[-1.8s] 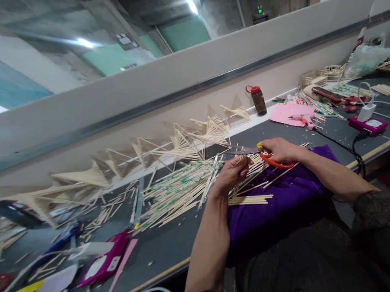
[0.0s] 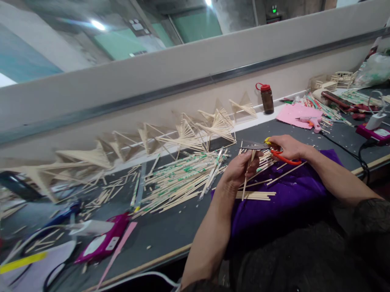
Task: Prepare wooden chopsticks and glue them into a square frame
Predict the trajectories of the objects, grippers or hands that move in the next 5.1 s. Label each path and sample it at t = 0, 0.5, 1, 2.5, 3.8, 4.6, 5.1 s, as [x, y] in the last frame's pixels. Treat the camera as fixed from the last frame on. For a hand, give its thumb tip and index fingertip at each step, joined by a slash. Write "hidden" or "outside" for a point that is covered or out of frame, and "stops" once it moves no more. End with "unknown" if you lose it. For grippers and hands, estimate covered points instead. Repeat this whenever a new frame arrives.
scissors with red and yellow handles: [269, 149] [283, 135] [280, 140] [258, 152] [262, 153] [261, 151] [263, 154]
small bunch of wooden chopsticks: [248, 170] [247, 163] [225, 149] [238, 157] [242, 157] stops
left hand: [256, 150]/[262, 157] [261, 157]/[263, 162] [236, 143]/[236, 145] [244, 152]/[242, 149] [245, 151]/[244, 158] [246, 152]/[246, 150] [247, 153]/[248, 152]
right hand: [272, 155]/[267, 147] [283, 143]/[280, 139] [278, 149]/[278, 145] [256, 166]/[260, 149] [264, 162]/[264, 154] [260, 165]/[263, 151] [263, 163]/[264, 157]

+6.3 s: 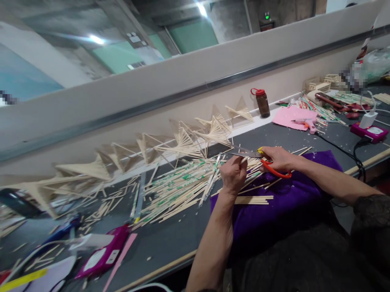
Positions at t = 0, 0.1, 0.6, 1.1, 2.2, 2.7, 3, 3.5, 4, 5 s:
scissors with red and yellow handles: [261, 157] [259, 158] [259, 157] [263, 139] [271, 121] [272, 121] [264, 134] [263, 137] [264, 137] [265, 142]
small bunch of wooden chopsticks: [242, 162] [240, 161] [240, 160] [239, 175] hidden [257, 163] [256, 169] [262, 174] [262, 174] [241, 154]
left hand: [244, 158]/[246, 159] [243, 158]/[245, 159] [242, 156]/[245, 158] [235, 150]/[242, 151] unknown
right hand: [260, 170]/[261, 160] [260, 167]/[261, 161] [259, 161]/[264, 161] [261, 157]/[261, 151] [265, 137]/[267, 138] [268, 139]/[268, 137] [263, 152]/[261, 148] [262, 153]/[265, 152] [259, 153]/[265, 152] [263, 154]/[268, 152]

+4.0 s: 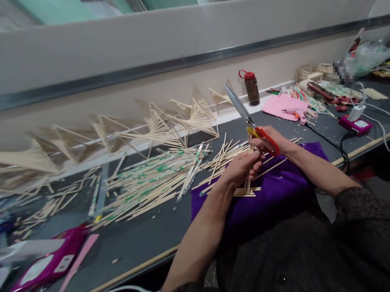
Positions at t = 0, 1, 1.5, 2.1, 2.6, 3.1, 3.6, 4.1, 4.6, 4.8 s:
scissors with red and yellow handles: [252, 126] [254, 132] [254, 141] [255, 141] [254, 144] [255, 143] [254, 143] [253, 146] stops
small bunch of wooden chopsticks: [250, 166] [225, 144] [224, 145] [223, 144] [224, 146] [225, 148] stops
left hand: [261, 152]/[261, 160] [234, 139]/[236, 147] [230, 144]/[232, 147] [229, 143]/[232, 149] [231, 148]/[234, 151] [232, 146]/[234, 152] [230, 146]/[233, 154] [231, 147]/[233, 156] stops
right hand: [247, 144]/[254, 143] [251, 145]/[256, 143] [252, 153]/[255, 141] [253, 154]/[255, 143] [251, 155]/[256, 148] [256, 149]/[260, 148] [252, 157]/[254, 146] [252, 159]/[252, 147] [252, 159]/[254, 148] [252, 160]/[255, 150]

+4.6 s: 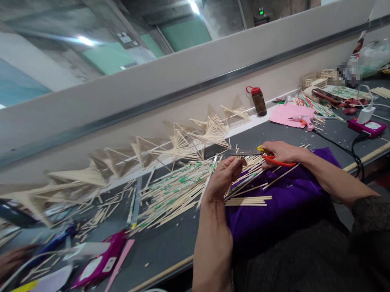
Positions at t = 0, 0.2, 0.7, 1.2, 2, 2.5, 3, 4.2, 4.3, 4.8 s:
left hand: [242, 158]/[244, 166] [242, 158]/[245, 167] [241, 157]/[244, 164] [241, 157]/[244, 165] [248, 159]/[251, 167] [246, 158]/[248, 167] [249, 159]/[249, 168] [248, 160]/[248, 166] [248, 160]/[248, 167] [251, 160]/[252, 167]
right hand: [262, 167]/[263, 156] [261, 168]/[264, 158] [260, 166]/[267, 159] [261, 162]/[266, 157] [261, 171]/[263, 162] [261, 170]/[263, 162] [263, 171]/[264, 163] [268, 163]/[268, 159] [269, 164]/[269, 159] [272, 156]/[272, 153]

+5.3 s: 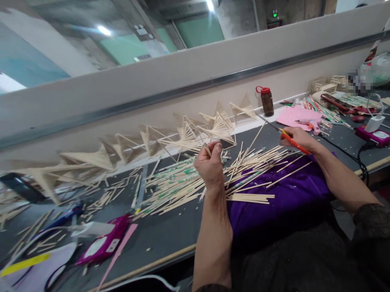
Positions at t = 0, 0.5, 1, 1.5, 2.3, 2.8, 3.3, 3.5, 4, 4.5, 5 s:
scissors with red and yellow handles: [285, 134] [267, 152] stops
small bunch of wooden chopsticks: [208, 151] [242, 152] stops
left hand: [220, 144]/[220, 144] [244, 150]/[246, 152] [244, 150]/[245, 153] [247, 152]/[250, 152] [246, 151]/[247, 153] [246, 153]/[250, 154] [245, 153]/[251, 154] [245, 152]/[250, 155] [245, 151]/[248, 157] [247, 153]/[251, 156] [246, 153]/[251, 157]
right hand: [281, 143]/[284, 141] [262, 163]/[270, 158] [261, 165]/[269, 160] [263, 165]/[269, 159] [266, 161]/[270, 159] [263, 165]/[269, 159] [268, 163]/[270, 160] [268, 163]/[270, 160] [265, 163]/[269, 160] [263, 165]/[269, 159] [267, 163]/[269, 160]

